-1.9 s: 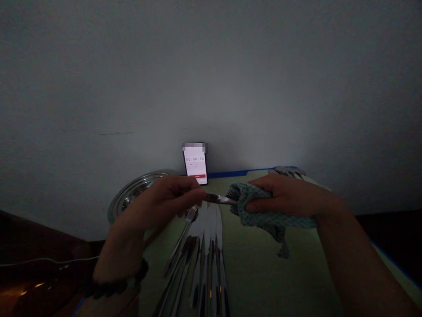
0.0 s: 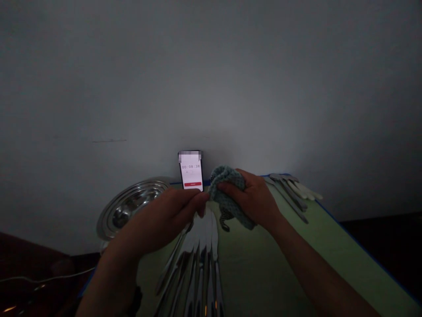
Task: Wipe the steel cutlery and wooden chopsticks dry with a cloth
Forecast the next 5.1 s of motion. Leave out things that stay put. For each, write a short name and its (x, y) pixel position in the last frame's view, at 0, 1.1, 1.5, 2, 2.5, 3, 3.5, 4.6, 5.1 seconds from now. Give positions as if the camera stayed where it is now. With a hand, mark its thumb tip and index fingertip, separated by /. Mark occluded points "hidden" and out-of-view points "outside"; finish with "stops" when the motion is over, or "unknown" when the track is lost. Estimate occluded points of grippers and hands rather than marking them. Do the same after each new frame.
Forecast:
green patterned cloth: (228, 195) (233, 204) (233, 205) (234, 209) (236, 211) (246, 216) (248, 212) (247, 220) (253, 231)
small steel spoon: (209, 195) (212, 199) (211, 200) (210, 201) (217, 207) (222, 211) (227, 208) (226, 204) (226, 210)
left hand: (206, 198)/(200, 218) (209, 202)/(200, 223) (209, 203)/(200, 224) (209, 204)/(200, 226) (209, 206)/(199, 228) (205, 216)/(207, 218) unknown
right hand: (218, 184)/(222, 188) (223, 181)/(223, 190) (221, 182)/(220, 190) (219, 188)/(218, 192) (220, 192)/(217, 197) (230, 200)/(232, 199) (236, 196)/(239, 195) (239, 199)/(237, 202) (243, 209)/(241, 213)

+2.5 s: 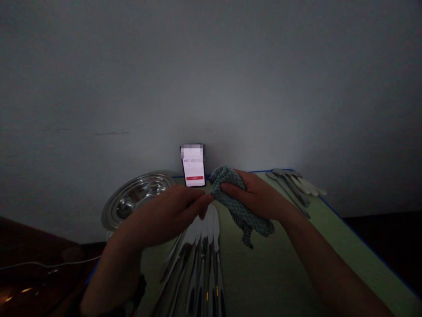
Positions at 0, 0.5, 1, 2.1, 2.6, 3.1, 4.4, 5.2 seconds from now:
green patterned cloth: (239, 204) (248, 210) (250, 206) (248, 214) (254, 225) (251, 200) (250, 228) (243, 185)
small steel spoon: (219, 200) (224, 205) (229, 201) (228, 198) (228, 204) (225, 196) (215, 211) (216, 190)
left hand: (212, 199)/(201, 220) (207, 209)/(208, 212) unknown
right hand: (222, 186)/(220, 190) (232, 194)/(234, 193) (238, 191)/(241, 189) (242, 193)/(239, 196) (245, 203)/(242, 207) (238, 185)/(241, 189) (231, 213)/(225, 218) (246, 153)/(235, 162)

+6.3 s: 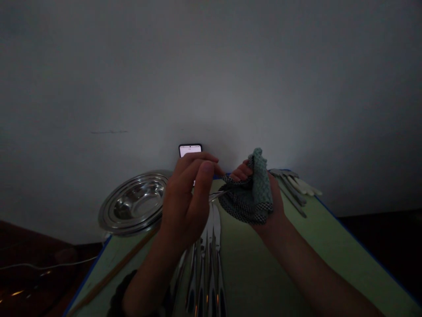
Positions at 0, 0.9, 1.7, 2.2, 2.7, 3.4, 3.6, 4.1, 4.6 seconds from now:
small steel spoon: (222, 193) hidden hidden hidden (219, 199) (234, 184) (235, 183) (242, 178) (240, 180)
left hand: (210, 164)/(226, 180) (229, 177)/(238, 183) (233, 181)/(237, 194) (231, 179)/(239, 188) (236, 181)/(245, 189) (239, 182)/(245, 182) (236, 180)/(240, 175) (228, 196)/(222, 193) (228, 200)/(218, 216)
right hand: (252, 160)/(254, 167) (257, 158)/(258, 166) (258, 157)/(255, 166) (253, 160)/(252, 169) (252, 162)/(252, 170) (245, 164)/(236, 171) (241, 167)/(233, 172) (251, 159)/(251, 164) (250, 159)/(248, 167)

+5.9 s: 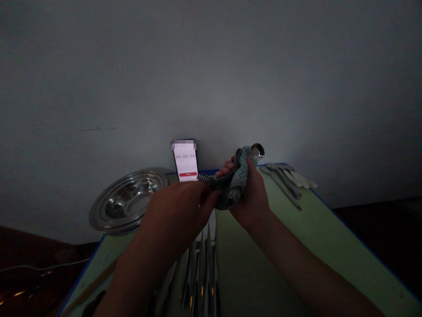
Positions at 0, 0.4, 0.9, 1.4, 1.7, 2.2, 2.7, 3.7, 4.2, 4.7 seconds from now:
green patterned cloth: (235, 180) (233, 181) (242, 186) (232, 191) (224, 187) (220, 187) (264, 227) (223, 186) (210, 220) (251, 210)
small steel spoon: (231, 176) (227, 178) (204, 178) (205, 191) (203, 184) (200, 187) (218, 207) (208, 192) (192, 182) (194, 190)
left hand: (217, 194)/(208, 202) (222, 197)/(212, 216) unknown
right hand: (243, 153)/(239, 162) (242, 152)/(236, 162) (229, 171)/(222, 172) (215, 180)/(215, 180) (225, 162)/(222, 167) (214, 166)/(216, 165) (243, 213)/(238, 213) (221, 153)/(213, 166) (192, 198)/(198, 209) (229, 198)/(232, 206)

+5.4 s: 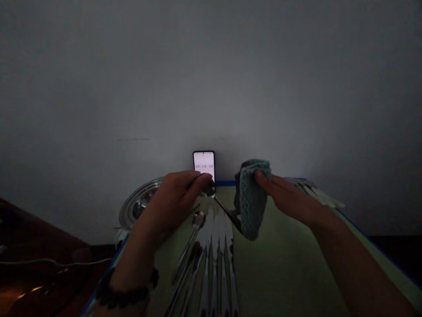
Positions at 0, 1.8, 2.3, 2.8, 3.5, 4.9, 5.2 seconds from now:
green patterned cloth: (251, 197) (260, 237) (261, 234) (257, 229) (239, 232) stops
small steel spoon: (224, 209) (222, 211) (225, 208) (224, 206) (199, 170) hidden (274, 188)
left hand: (212, 178)/(206, 195) (205, 213)/(207, 217) (198, 216)/(209, 214) (206, 208)/(206, 214) (182, 168)/(178, 190) (233, 201)/(229, 201) (236, 203)/(232, 204)
right hand: (252, 175)/(240, 186) (226, 217)/(238, 221) (229, 215)/(237, 220) (229, 212)/(236, 216) (236, 221)/(235, 209) unknown

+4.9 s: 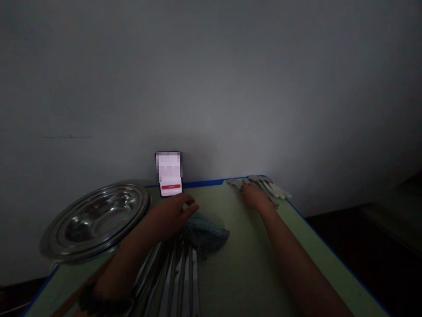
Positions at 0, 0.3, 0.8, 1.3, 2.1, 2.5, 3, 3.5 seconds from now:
green patterned cloth: (206, 234) (206, 234) (206, 234) (206, 234) (202, 231) (206, 220) (215, 209) (223, 211)
small steel spoon: hidden (239, 189) (245, 190) (248, 190) (249, 196) stops
small steel spoon: (142, 268) (142, 268) (142, 268) (142, 268) (142, 268) (160, 240) (175, 218) (194, 227)
left hand: (197, 207)/(195, 206) (200, 209)/(197, 210) (206, 217)/(203, 218) (208, 223)/(205, 220) (162, 236)/(155, 245) (171, 242)/(168, 234) (184, 225)/(181, 221) (201, 218)/(200, 214)

